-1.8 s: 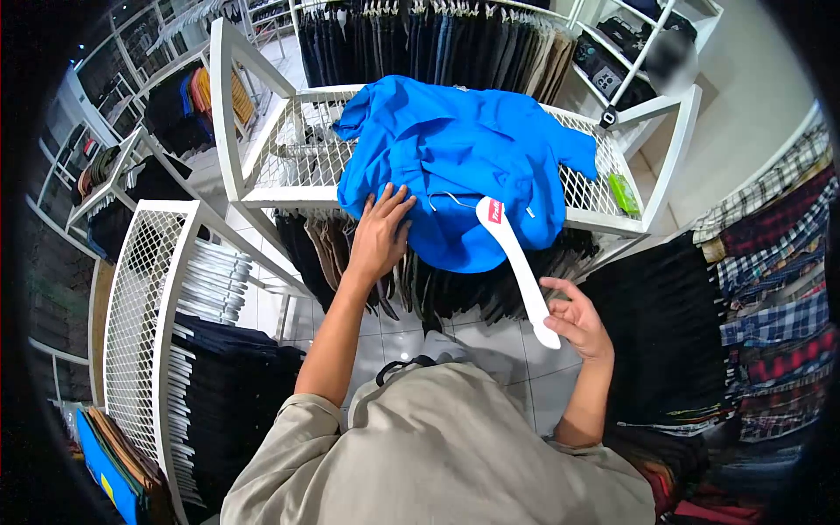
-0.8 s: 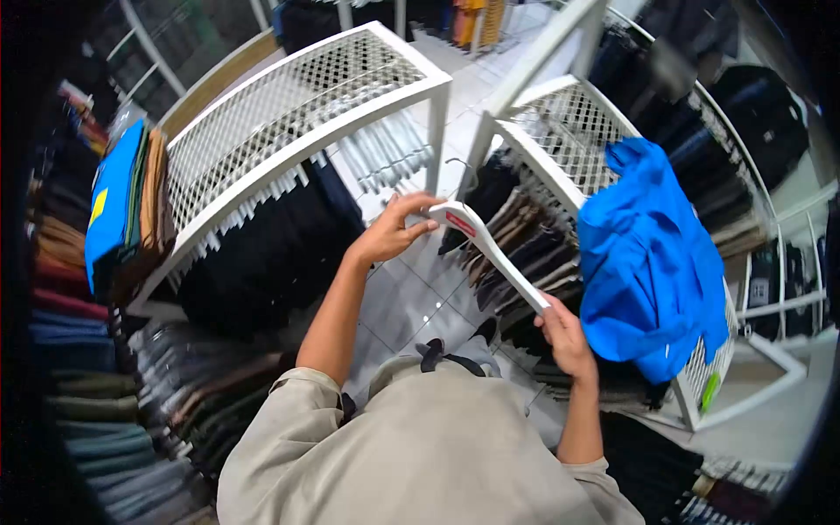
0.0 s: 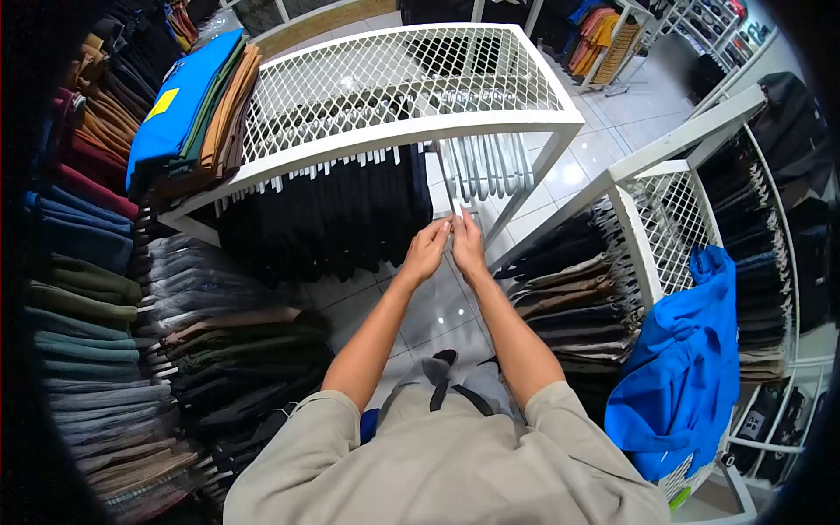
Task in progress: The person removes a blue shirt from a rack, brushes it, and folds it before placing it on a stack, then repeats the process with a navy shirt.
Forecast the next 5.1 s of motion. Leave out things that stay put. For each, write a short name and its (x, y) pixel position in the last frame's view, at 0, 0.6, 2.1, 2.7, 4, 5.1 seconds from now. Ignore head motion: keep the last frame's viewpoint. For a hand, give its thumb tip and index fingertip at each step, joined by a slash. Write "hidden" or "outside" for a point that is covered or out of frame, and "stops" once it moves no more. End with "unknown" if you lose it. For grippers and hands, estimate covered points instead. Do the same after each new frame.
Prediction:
blue printed t-shirt: (680, 367) (680, 367) (656, 359) (695, 353) (615, 396) (591, 336)
left hand: (447, 224)/(451, 219) (443, 190)/(447, 197) (734, 268)/(726, 255) (769, 263)/(765, 253) (600, 255)/(607, 220) (667, 316)/(683, 274)
right hand: (457, 215)/(459, 204) (449, 182)/(449, 180) (742, 375)/(740, 377) (772, 388)/(764, 393) outside/(709, 524) (707, 409)/(711, 397)

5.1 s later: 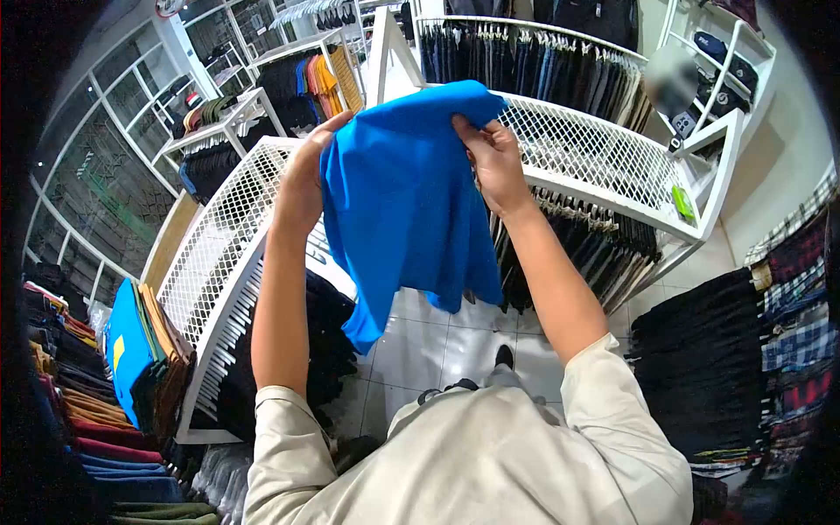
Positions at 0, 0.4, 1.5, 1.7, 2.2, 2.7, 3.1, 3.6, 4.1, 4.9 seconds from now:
blue printed t-shirt: (409, 203) (478, 224) (444, 183) (463, 191) (488, 218) (481, 210) (472, 220) (498, 213) (512, 166) (546, 143)
left hand: (330, 142)/(355, 128) (446, 138)/(450, 132) (367, 22)/(373, 27) (358, 36)/(363, 42) (337, 84)/(347, 98) (341, 87)/(353, 98) (349, 98)/(360, 110) (343, 110)/(352, 111) (366, 52)/(364, 53) (466, 51)/(460, 57)
right hand: (457, 127)/(450, 123) (516, 160)/(512, 153) (547, 291)/(554, 288) (595, 271)/(593, 271) (649, 233)/(649, 224) (647, 229)/(651, 229) (629, 215)/(629, 214) (666, 218)/(669, 211) (706, 190)/(702, 194) (637, 121)/(640, 123)

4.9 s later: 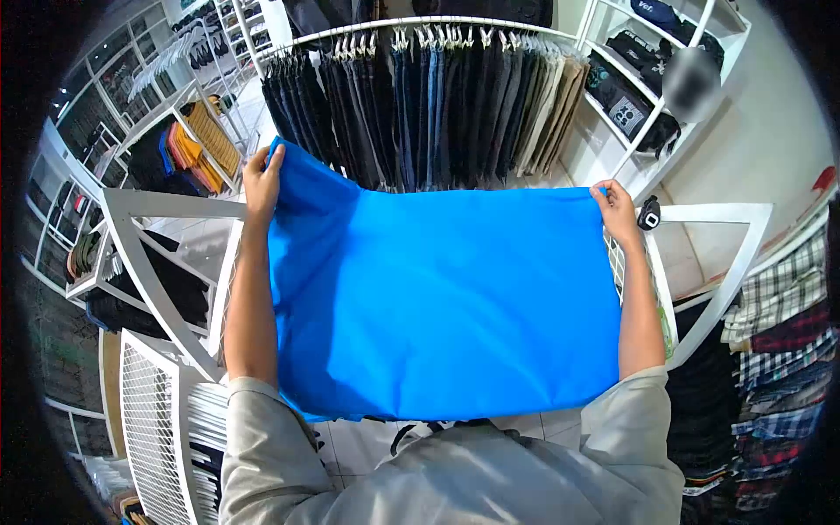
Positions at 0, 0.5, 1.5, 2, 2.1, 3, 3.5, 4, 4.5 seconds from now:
blue printed t-shirt: (444, 295) (426, 349) (425, 317) (391, 364) (391, 361) (400, 397) (437, 318) (380, 339) (389, 345)
left hand: (281, 146)/(280, 153) (194, 278)/(223, 275) (237, 216)/(240, 201) (253, 395)/(240, 388) (272, 395)/(274, 386) (235, 463)/(254, 463) (223, 264)/(243, 251) (255, 374)/(241, 364) (302, 392)/(284, 385)
right hand: (592, 190)/(596, 190) (629, 255)/(628, 248) (608, 220)/(614, 214) (429, 417)/(430, 409) (418, 424)/(419, 416) (580, 407)/(579, 391) (627, 304)/(635, 287) (405, 394)/(411, 368) (492, 387)/(512, 360)

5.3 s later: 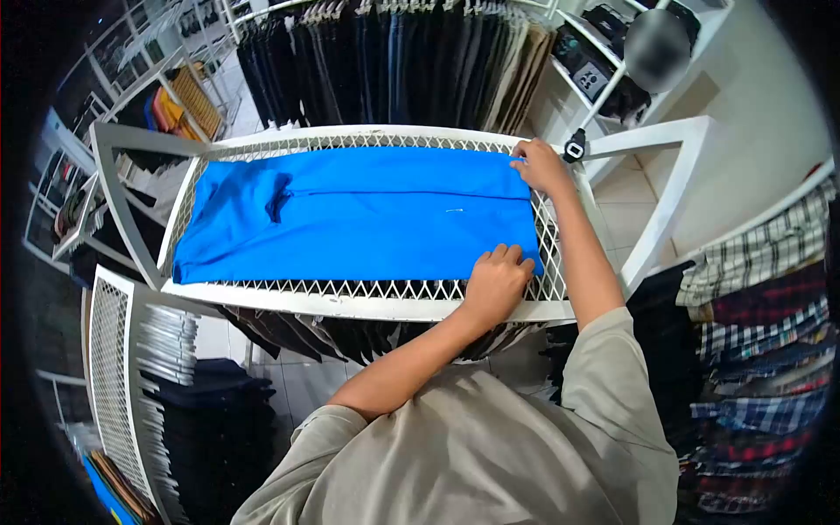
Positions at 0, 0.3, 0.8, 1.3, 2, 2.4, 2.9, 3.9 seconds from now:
blue printed t-shirt: (367, 217) (338, 216) (238, 217) (230, 234) (193, 191) (165, 177) (238, 266) (303, 287)
left hand: (528, 278)/(525, 264) (454, 230)/(451, 232) (177, 256)/(180, 263) (172, 274)/(172, 281) (141, 227)/(129, 228) (121, 268)/(107, 261) (225, 326)/(225, 323) (270, 345)/(273, 340)
right hand: (513, 165)/(518, 157) (484, 122)/(481, 121) (223, 119)/(233, 115) (205, 167)/(217, 162) (205, 91)/(215, 84) (257, 125)/(240, 98) (347, 301)/(335, 287) (395, 317)/(422, 289)

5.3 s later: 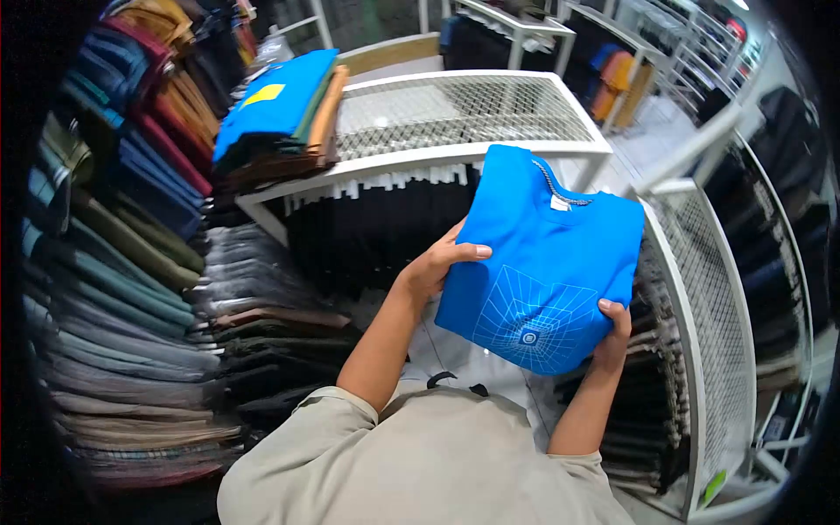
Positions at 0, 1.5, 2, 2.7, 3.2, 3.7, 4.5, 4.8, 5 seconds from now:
blue printed t-shirt: (545, 262) (270, 101) (266, 101) (281, 98) stops
navy t-shirt with green logo: hidden hidden hidden hidden (480, 221) (484, 213) (504, 268) (524, 295) (549, 305)
white hanger with red label: hidden hidden hidden hidden hidden hidden (519, 228) (563, 249) (603, 259)
left hand: (488, 254)/(490, 217) (230, 120)/(232, 118) (224, 139)/(223, 138) (425, 228)/(425, 226) (470, 210)/(476, 204) (473, 214)/(481, 199) (502, 233)/(507, 204) (545, 241)/(551, 229) (577, 250)/(590, 236)
right hand: (607, 302)/(600, 273) (284, 96)/(312, 84) (291, 109)/(317, 97) (449, 217)/(451, 217) (482, 207)/(495, 194) (488, 199)/(496, 200) (528, 283)/(539, 292) (573, 325)/(585, 330) (616, 348)/(638, 344)

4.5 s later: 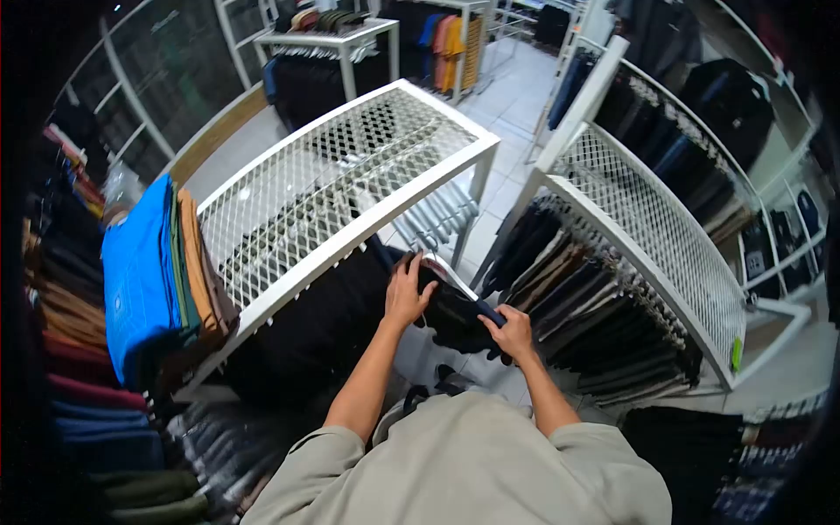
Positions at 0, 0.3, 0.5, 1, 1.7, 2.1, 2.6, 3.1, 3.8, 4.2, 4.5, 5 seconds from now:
navy t-shirt with green logo: (453, 315) (493, 339) (527, 344) (608, 365) (686, 374) (666, 371) (587, 382) (541, 387) (524, 395) stops
white hanger with red label: (444, 269) (505, 276) (555, 276) (656, 316) (699, 337) (673, 323) (569, 328) (509, 346) (496, 360) (486, 369) (479, 374) (500, 394)
green clothes brush: (736, 353) (736, 353) (736, 353) (736, 353) (734, 347) (731, 350) (668, 351) (637, 336) (586, 365) (595, 352) (609, 328) (609, 329)
left hand: (430, 282)/(420, 252) (482, 277)/(482, 263) (528, 282)/(534, 264) (668, 345)/(658, 309) (706, 345)/(692, 330) (685, 329)/(665, 322) (584, 327)/(562, 325) (524, 346)/(505, 341) (510, 361)/(491, 359) (501, 368)/(481, 371) (493, 373)/(473, 375) (493, 402)/(504, 385)
right hand: (482, 316)/(496, 316) (551, 337)/(563, 333) (602, 337)/(620, 326) (668, 365)/(687, 356) (732, 346)/(743, 341) (730, 353)/(744, 343) (660, 350)/(691, 341) (627, 337)/(658, 322) (574, 373)/(608, 348) (584, 363)/(619, 336) (600, 334)/(625, 316) (605, 334)/(621, 314)

